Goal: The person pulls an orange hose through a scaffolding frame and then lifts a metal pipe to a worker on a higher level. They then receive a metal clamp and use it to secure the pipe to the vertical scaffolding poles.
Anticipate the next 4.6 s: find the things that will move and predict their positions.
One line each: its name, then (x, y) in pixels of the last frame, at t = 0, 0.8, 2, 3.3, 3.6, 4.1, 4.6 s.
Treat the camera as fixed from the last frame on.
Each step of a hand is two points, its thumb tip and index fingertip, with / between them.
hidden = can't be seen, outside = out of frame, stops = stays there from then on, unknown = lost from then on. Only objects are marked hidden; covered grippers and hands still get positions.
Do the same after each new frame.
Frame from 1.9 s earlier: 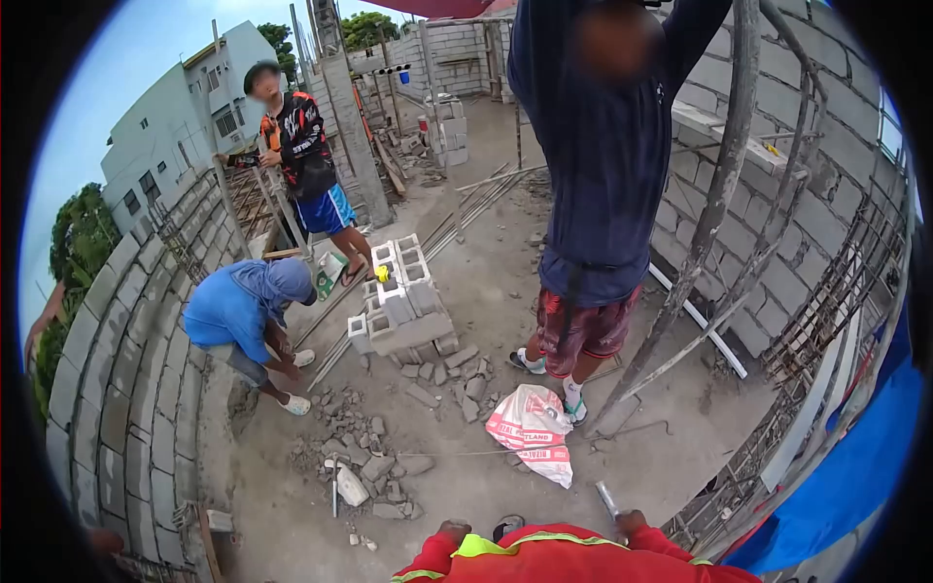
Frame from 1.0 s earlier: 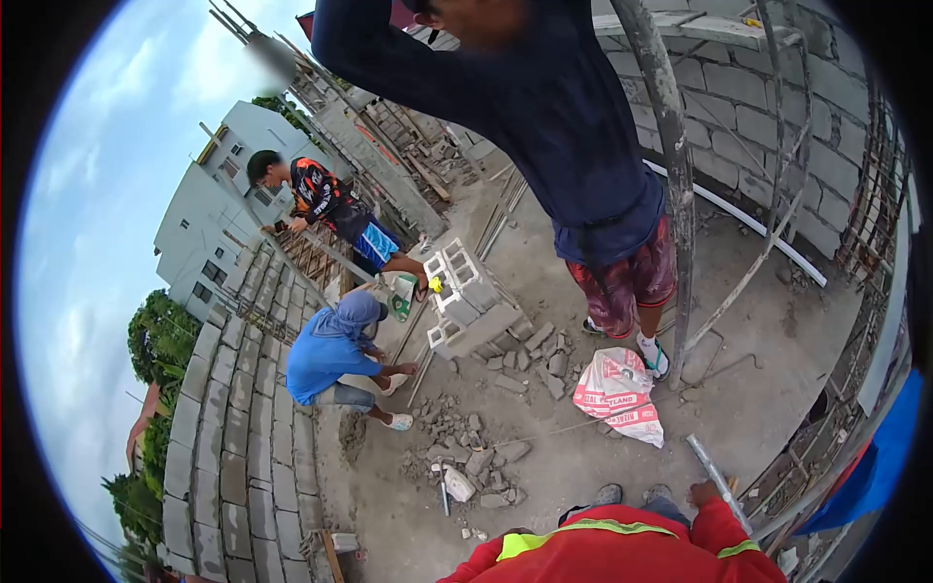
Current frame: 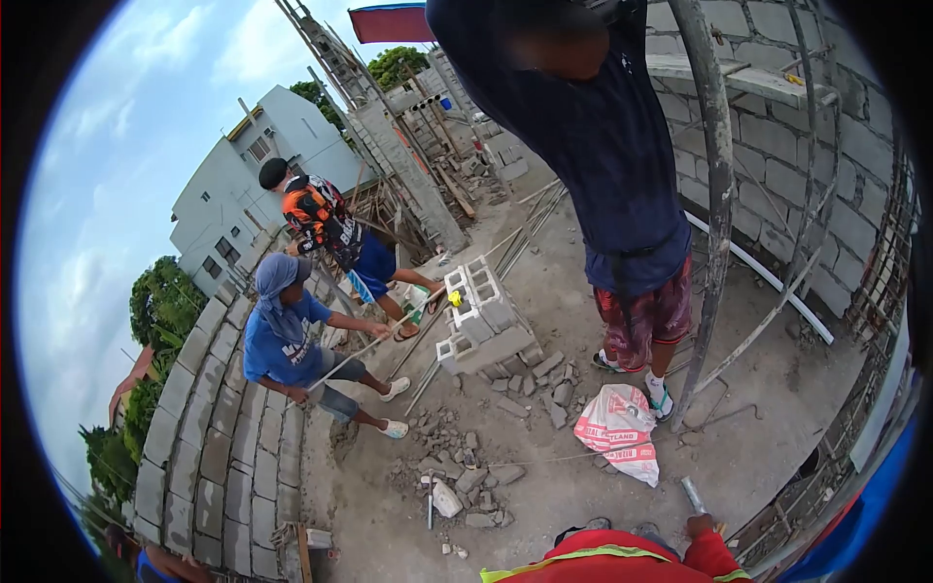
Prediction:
left hand: outside/(529, 582) (516, 526)/(520, 523) (541, 540)/(543, 540) (539, 540)/(537, 534) (538, 537)/(539, 534) (530, 567)/(528, 560) (515, 510)/(515, 507)
right hand: (685, 528)/(691, 527) (690, 523)/(690, 526) (693, 532)/(698, 533) (687, 517)/(684, 520) (678, 538)/(682, 536) (671, 516)/(677, 513) (686, 503)/(687, 507)

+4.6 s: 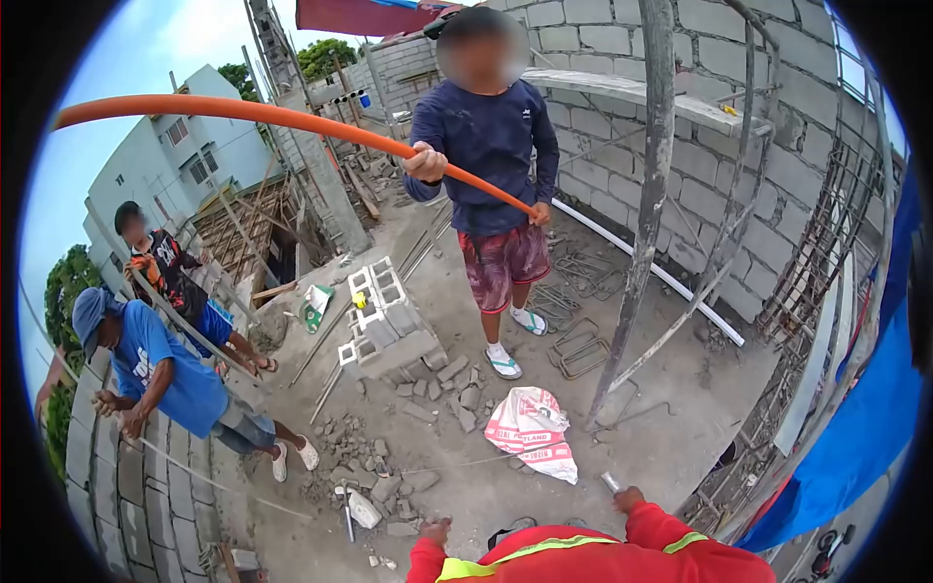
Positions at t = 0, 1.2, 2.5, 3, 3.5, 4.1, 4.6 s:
left hand: (445, 518)/(444, 515) (488, 528)/(481, 527) (499, 532)/(501, 529) (483, 537)/(483, 534) (505, 518)/(506, 517) outside (481, 565)/(482, 562)
right hand: (616, 496)/(617, 499) (623, 555)/(627, 554) (709, 357)/(709, 349) (833, 86)/(812, 82) (706, 163)/(715, 144) (644, 196)/(670, 175) (640, 197)/(667, 182)

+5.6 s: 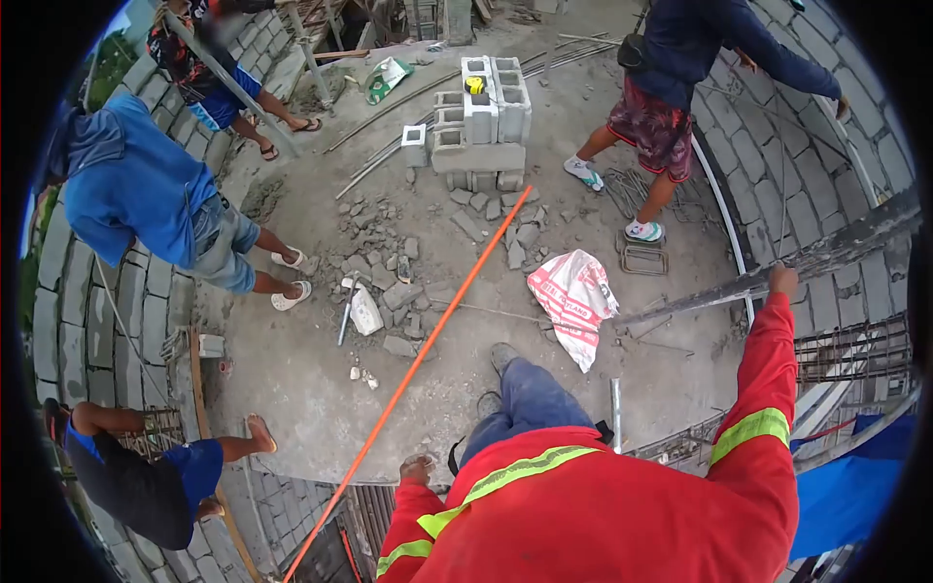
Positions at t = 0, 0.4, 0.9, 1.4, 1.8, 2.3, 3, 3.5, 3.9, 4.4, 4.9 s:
long gray metal pipe: (226, 80) (226, 80) (226, 80) (226, 80) (226, 80) (226, 80) (226, 80) (226, 80) (226, 80) (185, 85) (203, 80)
left hand: (421, 459)/(423, 454) (396, 415)/(400, 412) (397, 374)/(398, 372) (375, 374)/(379, 374) (328, 331)/(333, 329) (240, 103)/(228, 103) outside outside (212, 5)/(195, 14) (232, 43)/(232, 47) outside
right hand: (779, 262)/(783, 273) (533, 332)/(540, 330) (535, 249)/(538, 248) (513, 271)/(512, 268) (483, 217)/(482, 221) (413, 68)/(417, 72) outside outside (325, 35)/(332, 36) (377, 13)/(385, 15) outside

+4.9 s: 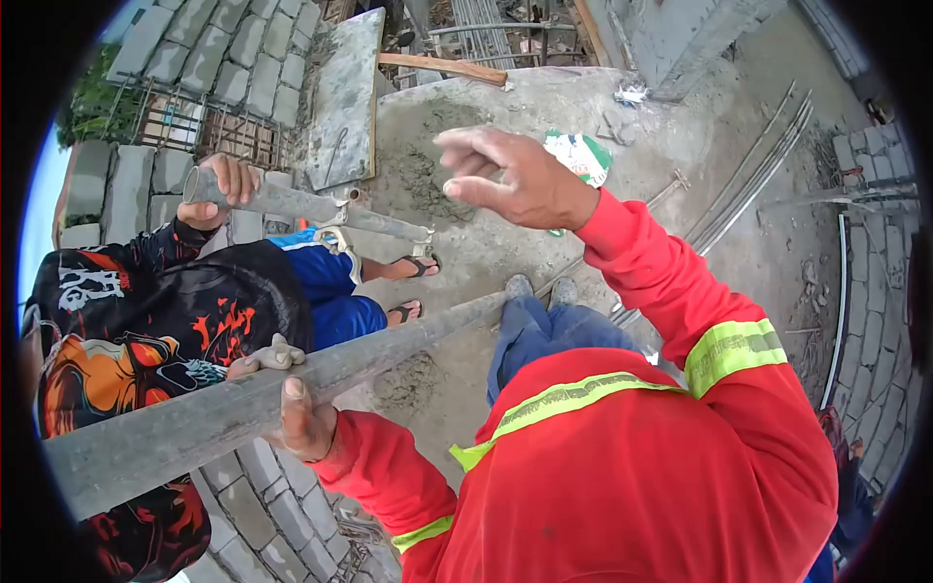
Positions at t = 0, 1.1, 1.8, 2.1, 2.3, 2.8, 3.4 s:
long gray metal pipe: (248, 408) (346, 30) (400, 34) outside outside outside outside
left hand: (293, 390)/(249, 355) outside outside outside outside outside outside
right hand: (460, 192)/(450, 146) (624, 137)/(646, 119) (669, 104)/(656, 104) (671, 16)/(666, 28) outside/(698, 9) outside outside

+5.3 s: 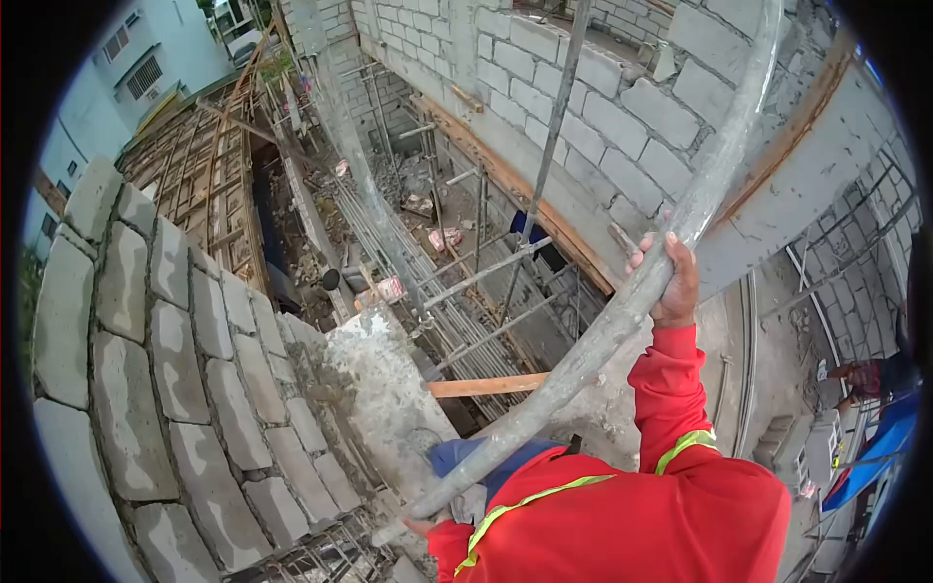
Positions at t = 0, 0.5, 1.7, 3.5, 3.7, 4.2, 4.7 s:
long gray metal pipe: (634, 302) (588, 290) (411, 269) (279, 218) (254, 193) (230, 131) (219, 135)
left hand: (407, 506)/(412, 497) (384, 491)/(390, 482) (283, 419)/(275, 384) (192, 280)/(217, 261) (192, 252)/(204, 226) (177, 172)/(194, 156) (180, 182)/(191, 164)
right hand: (677, 238)/(662, 222) (603, 255)/(593, 258) (528, 166)/(507, 166) (421, 99)/(419, 100) (347, 123)/(362, 110) (282, 135)/(308, 139) (252, 162)/(279, 161)

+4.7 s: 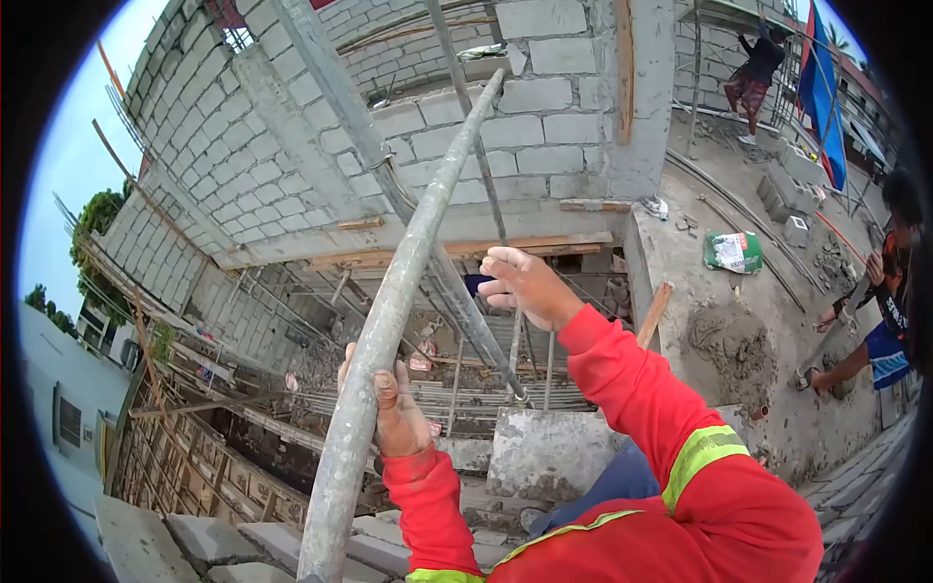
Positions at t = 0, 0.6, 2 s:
long gray metal pipe: (408, 262) (429, 235) (399, 364)
left hand: (383, 382)/(347, 361) (383, 387)/(362, 367) (426, 465)/(362, 421)
right hand: (491, 263)/(489, 260) (613, 357)/(610, 360) (426, 278)/(407, 284)

